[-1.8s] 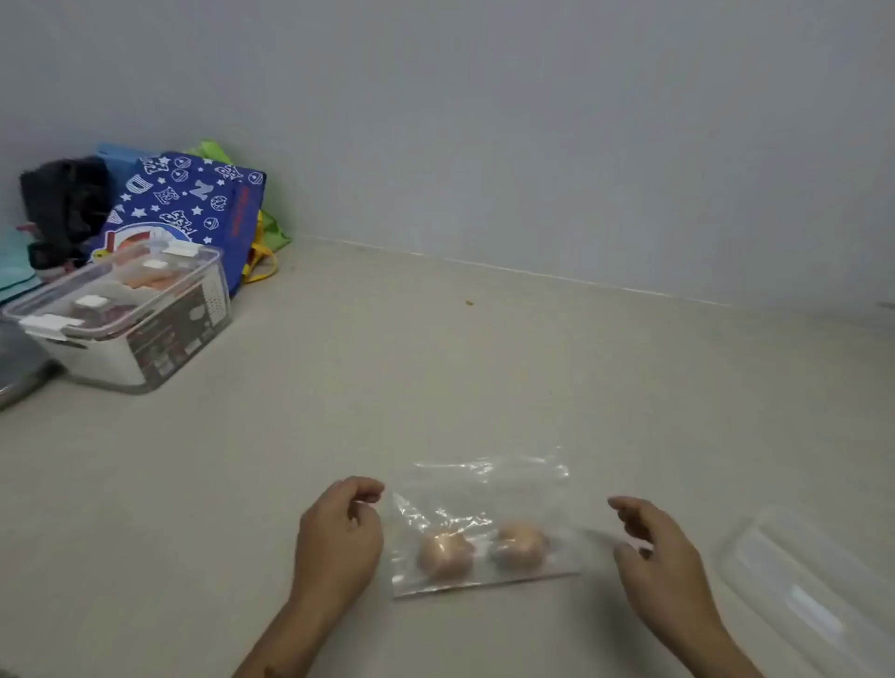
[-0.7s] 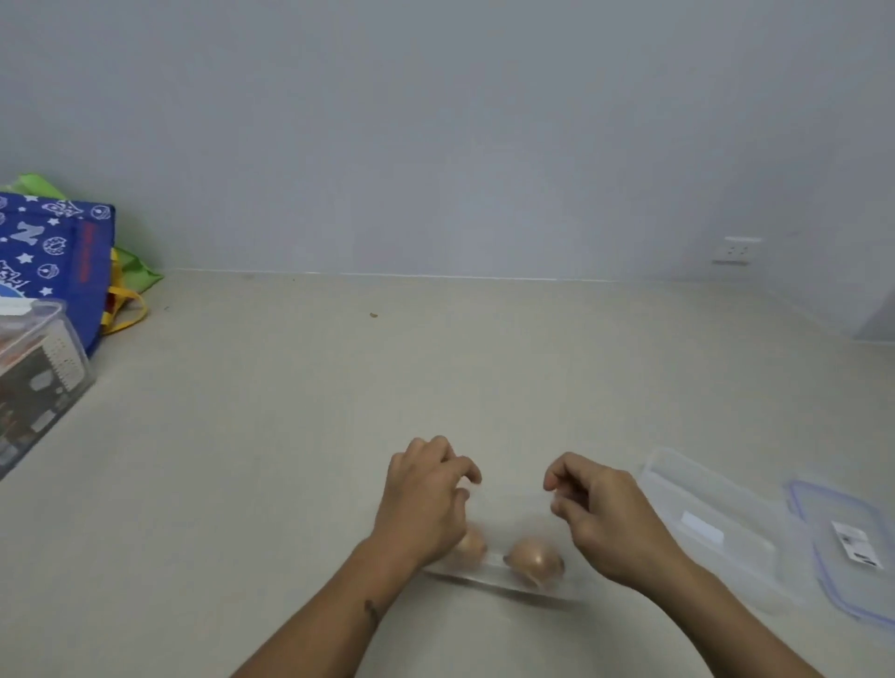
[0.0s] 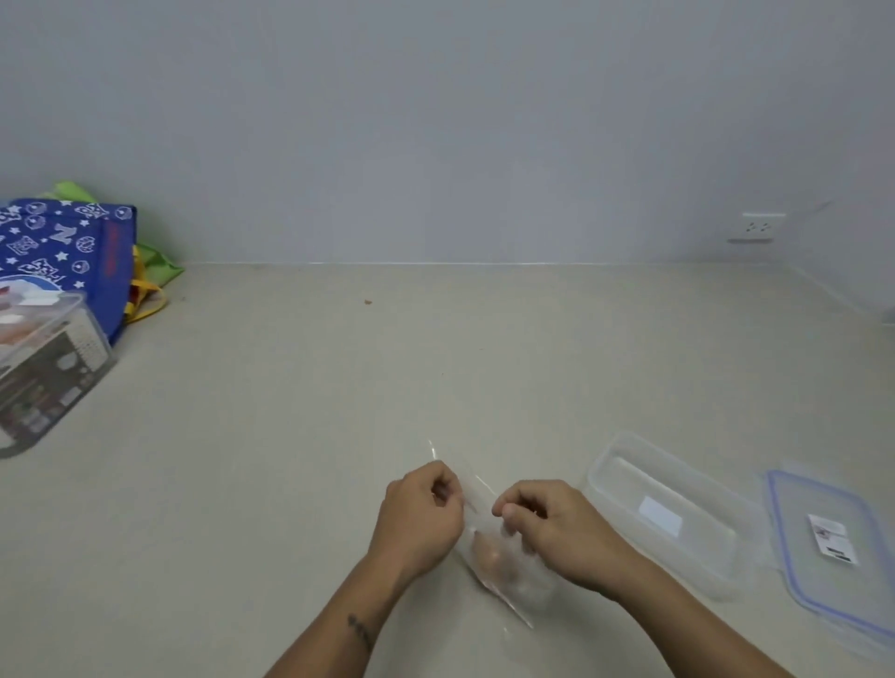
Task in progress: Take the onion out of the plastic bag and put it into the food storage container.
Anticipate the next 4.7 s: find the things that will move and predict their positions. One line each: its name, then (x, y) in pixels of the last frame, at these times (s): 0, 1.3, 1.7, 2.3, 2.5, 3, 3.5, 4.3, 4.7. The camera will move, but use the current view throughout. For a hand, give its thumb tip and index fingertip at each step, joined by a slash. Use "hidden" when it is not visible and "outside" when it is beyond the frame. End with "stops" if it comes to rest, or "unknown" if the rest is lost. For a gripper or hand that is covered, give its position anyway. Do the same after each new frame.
clear plastic zip bag: (487, 542) (516, 537) (506, 542) (512, 535) (517, 532) (516, 525) (512, 536) (524, 508) (462, 514)
yellow onion: hidden (492, 479) (485, 482) (610, 429) (637, 471) (630, 474) stops
yellow onion: (494, 556) (517, 551) (515, 565) (513, 550) (516, 548) (513, 549) (505, 557) (679, 483) (665, 506)
left hand: (457, 494)/(457, 500) (451, 480)/(475, 483) (451, 483)/(470, 482) (475, 466)/(488, 466) (479, 467)/(494, 465) (468, 473)/(487, 463) (468, 487)/(491, 477) (472, 460)/(492, 445) (404, 473)/(421, 462)
right hand: (507, 510)/(495, 520) (534, 506)/(514, 485) (486, 493)/(481, 469) (604, 450)/(607, 405) (634, 485)/(629, 453) (559, 457)/(540, 432) (505, 556)/(496, 536) (680, 491)/(675, 457) (671, 498)/(666, 478)

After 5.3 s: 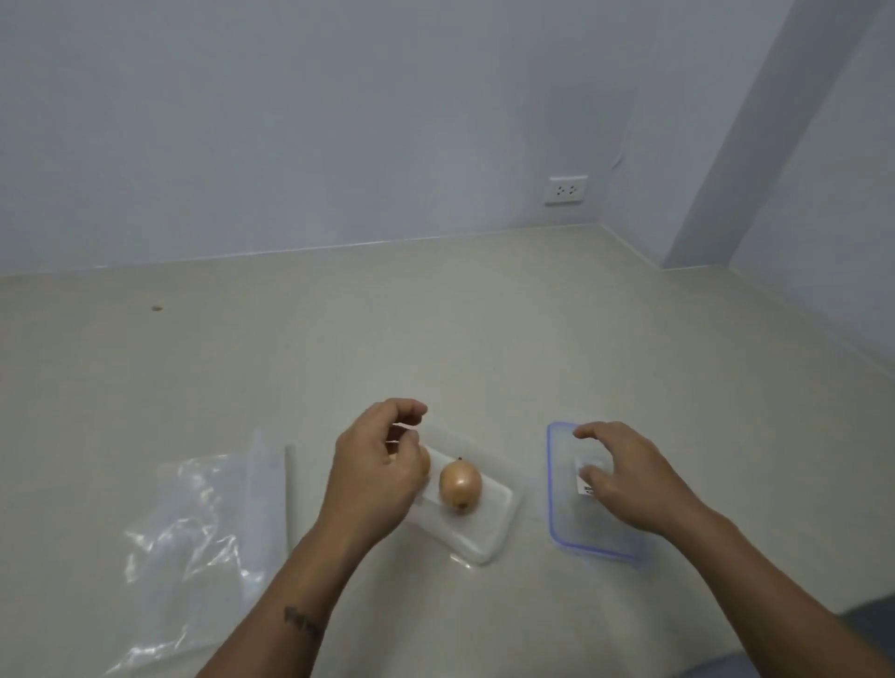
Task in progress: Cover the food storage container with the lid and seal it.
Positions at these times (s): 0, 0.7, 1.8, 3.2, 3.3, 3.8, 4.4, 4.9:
clear lid with blue rim: (590, 492) (611, 488) (524, 426) (429, 506) (426, 505) (420, 495) (425, 500) (422, 504)
left hand: (409, 431)/(427, 410) (609, 525)/(593, 476) (484, 457)/(477, 413) (364, 529)/(357, 482) (363, 527)/(353, 480) (357, 517)/(348, 473) (362, 523)/(351, 479) (360, 531)/(355, 495)
right hand: (585, 470)/(574, 436) (668, 515)/(649, 466) (553, 410)/(546, 366) (471, 501)/(473, 450) (468, 500)/(469, 448) (460, 487)/(463, 439) (466, 487)/(467, 441) (460, 491)/(465, 450)

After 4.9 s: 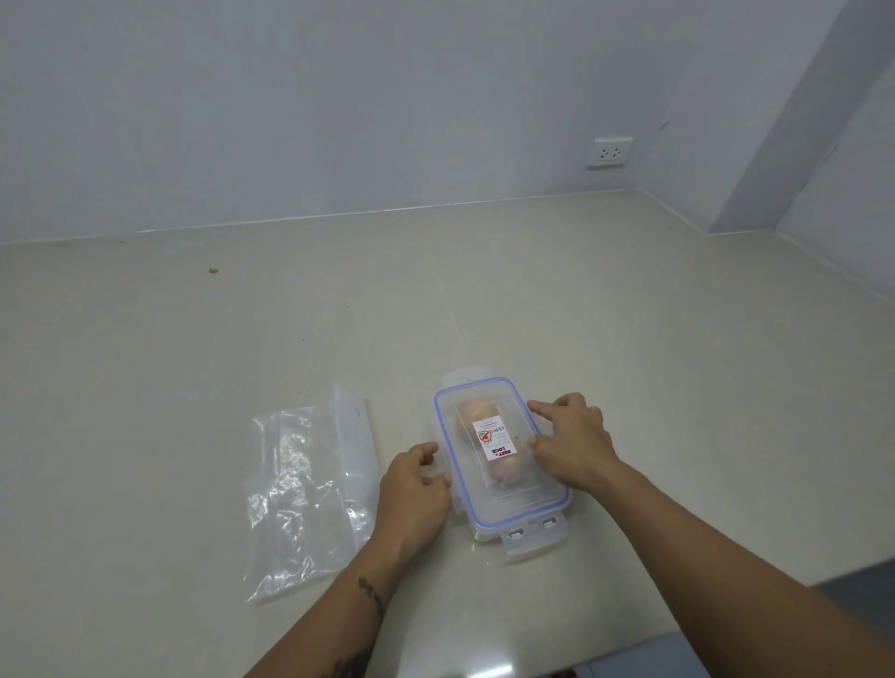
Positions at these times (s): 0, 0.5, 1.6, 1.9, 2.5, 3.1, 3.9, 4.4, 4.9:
yellow onion: (477, 415) (477, 415) (477, 415) (477, 415) (477, 415) (500, 423) (489, 453) (487, 457) (476, 473)
yellow onion: (505, 464) (505, 464) (505, 464) (505, 464) (505, 464) (537, 465) (554, 479) (565, 447) (524, 498)
clear food storage container: (499, 467) (499, 467) (499, 467) (499, 467) (499, 467) (528, 474) (528, 472) (524, 458) (508, 483)
clear lid with blue rim: (498, 449) (501, 444) (511, 437) (513, 436) (514, 440) (528, 456) (533, 451) (526, 435) (525, 432)
left hand: (444, 471)/(434, 439) (468, 461)/(441, 428) (474, 453)/(453, 421) (484, 474)/(483, 455) (485, 482)/(463, 449) (495, 505)/(483, 467) (492, 429)/(470, 394) (469, 445)/(458, 432) (467, 447)/(469, 427)
right hand: (534, 436)/(534, 400) (514, 436)/(520, 411) (539, 441)/(531, 433) (556, 467)/(548, 451) (559, 466)/(548, 451) (592, 457)/(563, 458) (565, 507)/(596, 456) (601, 471)/(590, 462) (602, 476)/(579, 435)

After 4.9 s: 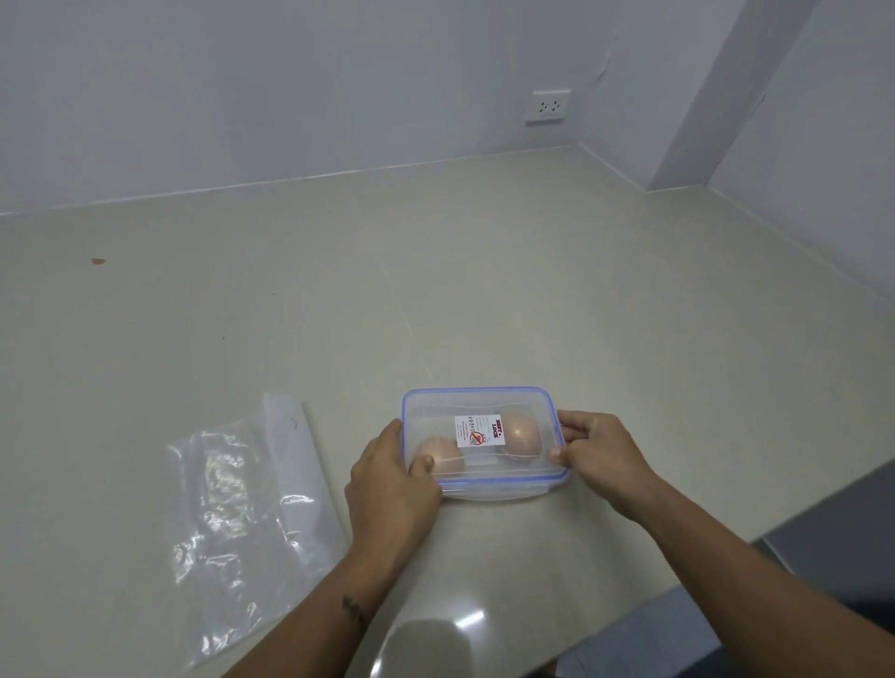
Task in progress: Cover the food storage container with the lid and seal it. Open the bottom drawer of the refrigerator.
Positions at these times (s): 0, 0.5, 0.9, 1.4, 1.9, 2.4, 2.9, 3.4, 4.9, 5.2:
clear lid with blue rim: (481, 432) (478, 433) (472, 471) (470, 467) (477, 491) (516, 541) stops
left hand: (420, 454)/(420, 430) (421, 454)/(398, 421) (446, 517)/(422, 429) (461, 524)/(457, 441) (465, 558)/(456, 470) (482, 592)/(488, 533) outside outside unknown
right hand: (563, 463)/(536, 423) (555, 458)/(536, 424) (533, 533)/(527, 433) (500, 521)/(509, 424) (515, 545)/(512, 452) (633, 647)/(635, 556) unknown

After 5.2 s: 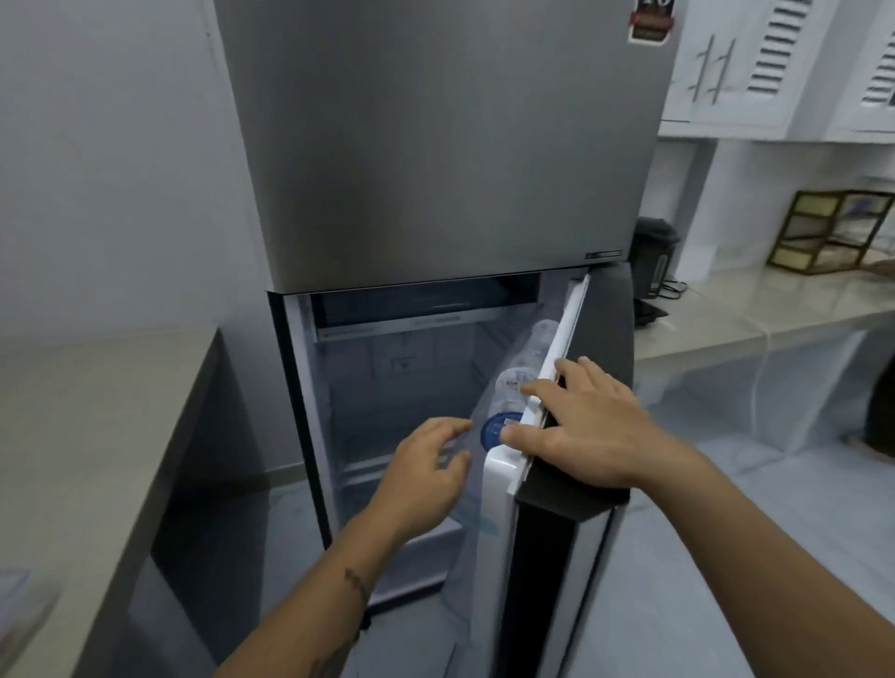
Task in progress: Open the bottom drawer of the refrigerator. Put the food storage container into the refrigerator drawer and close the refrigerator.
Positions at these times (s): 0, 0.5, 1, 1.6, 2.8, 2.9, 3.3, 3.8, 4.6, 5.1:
yellow onion: hidden hidden hidden hidden hidden hidden outside (107, 557) (398, 412) hidden
yellow onion: outside outside outside outside outside outside outside (170, 527) (429, 404) hidden
clear food storage container: (14, 608) (14, 608) (14, 608) (14, 608) (14, 608) outside outside (164, 529) (409, 420) (394, 427)
clear lid with blue rim: (10, 584) (10, 584) (10, 584) (10, 584) (10, 584) outside outside (151, 515) (405, 406) (392, 415)
gray steel refrigerator door: (559, 489) (781, 541) (859, 559) (692, 488) stops
left hand: (467, 449)/(474, 420) (722, 485)/(691, 443) (854, 513)/(848, 447) (645, 469)/(646, 444) outside outside outside (111, 556)/(79, 546) (389, 409)/(375, 404) (375, 428)/(375, 417)
right hand: (501, 426)/(516, 374) (868, 474)/(819, 382) outside (766, 447)/(748, 394) (33, 552)/(6, 532) (25, 561)/outside outside (201, 517)/(178, 469) (428, 422)/(427, 398) (408, 430)/(411, 403)

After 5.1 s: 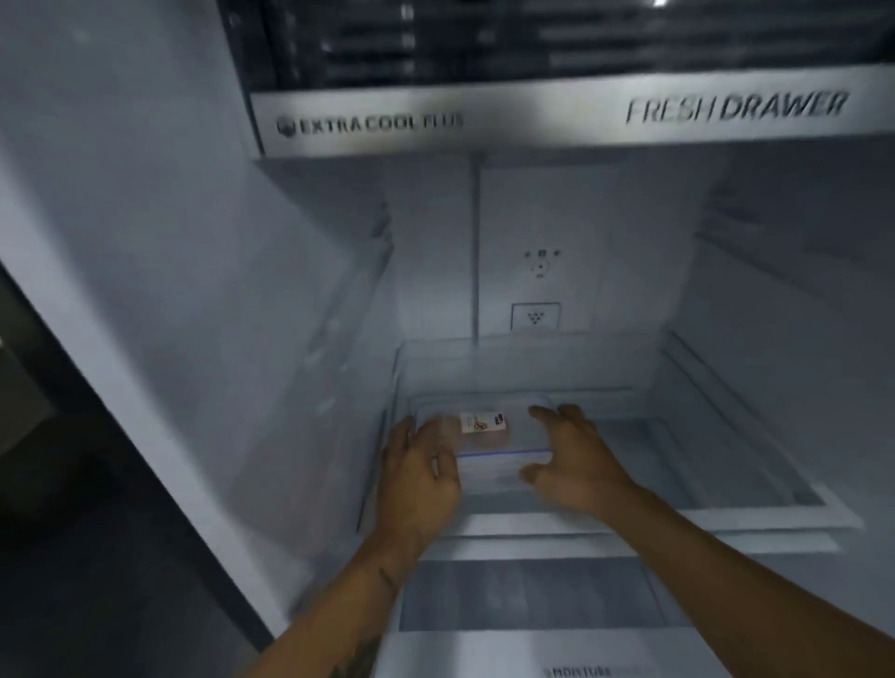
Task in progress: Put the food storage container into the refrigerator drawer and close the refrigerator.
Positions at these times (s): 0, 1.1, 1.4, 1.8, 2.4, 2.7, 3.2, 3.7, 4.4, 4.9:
clear food storage container: (485, 447) (480, 401) (468, 404) (468, 404) (468, 404) (468, 404) (468, 404) (468, 404) hidden hidden
clear lid with blue rim: (484, 422) (480, 387) (470, 387) (470, 387) (470, 387) (470, 387) (470, 387) (470, 387) hidden hidden
left hand: (438, 452)/(444, 424) (444, 446)/(455, 392) (432, 454)/(440, 408) (455, 450)/(465, 421) unknown
right hand: (518, 469)/(532, 403) (498, 454)/(494, 392) (504, 471)/(498, 392) (626, 488)/(581, 368) unknown

